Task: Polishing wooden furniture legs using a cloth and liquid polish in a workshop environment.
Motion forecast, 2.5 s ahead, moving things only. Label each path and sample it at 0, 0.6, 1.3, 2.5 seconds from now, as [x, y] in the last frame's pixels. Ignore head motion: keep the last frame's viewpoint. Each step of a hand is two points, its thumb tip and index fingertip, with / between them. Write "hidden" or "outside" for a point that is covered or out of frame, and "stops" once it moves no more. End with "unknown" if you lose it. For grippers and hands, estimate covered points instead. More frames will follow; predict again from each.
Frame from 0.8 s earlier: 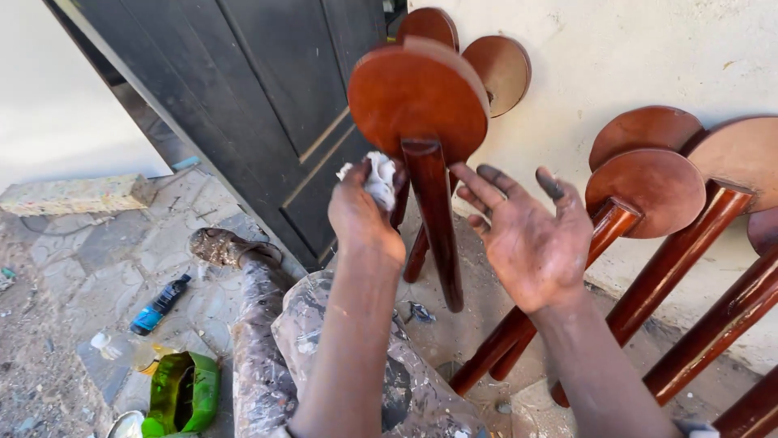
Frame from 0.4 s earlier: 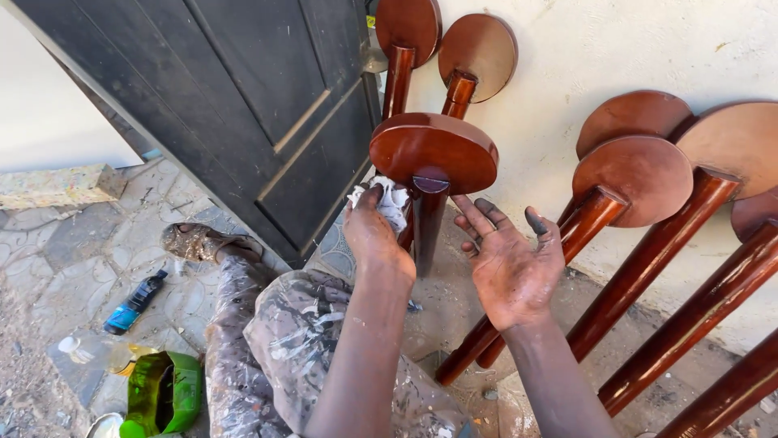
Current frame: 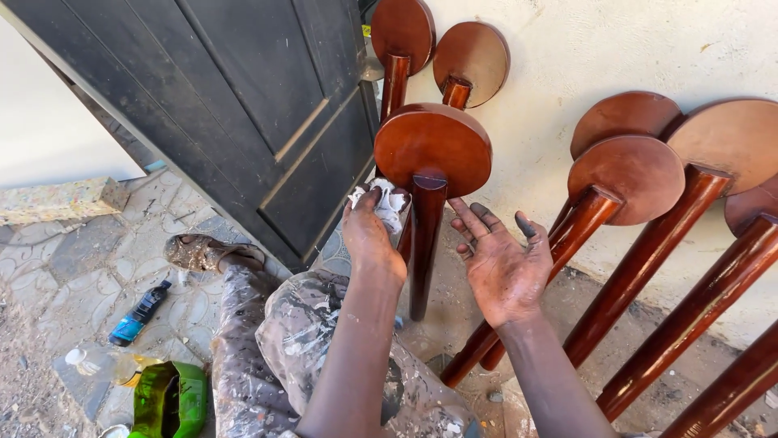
glossy red-brown wooden leg with round disc: [429, 201] [429, 202] [478, 183] [518, 167]
crumpled white polishing cloth: [384, 203] [388, 203] [447, 167] [493, 148]
left hand: [377, 192]/[364, 188] [375, 194]/[364, 191] [439, 151]/[417, 156] [490, 133]/[471, 131]
right hand: [526, 216]/[479, 204] [527, 222]/[483, 206] [561, 195]/[524, 182] [562, 173]/[554, 167]

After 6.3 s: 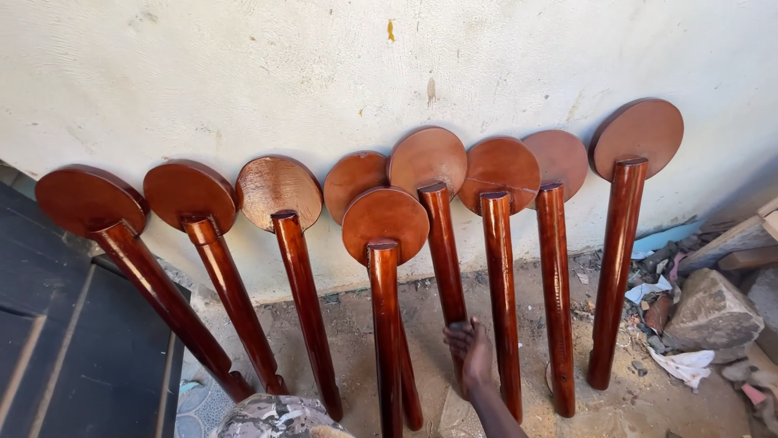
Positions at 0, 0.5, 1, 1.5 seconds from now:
right hand: [478, 319]/[450, 326] [410, 249]/[409, 249] [392, 278]/[391, 274] [368, 352]/[396, 330]

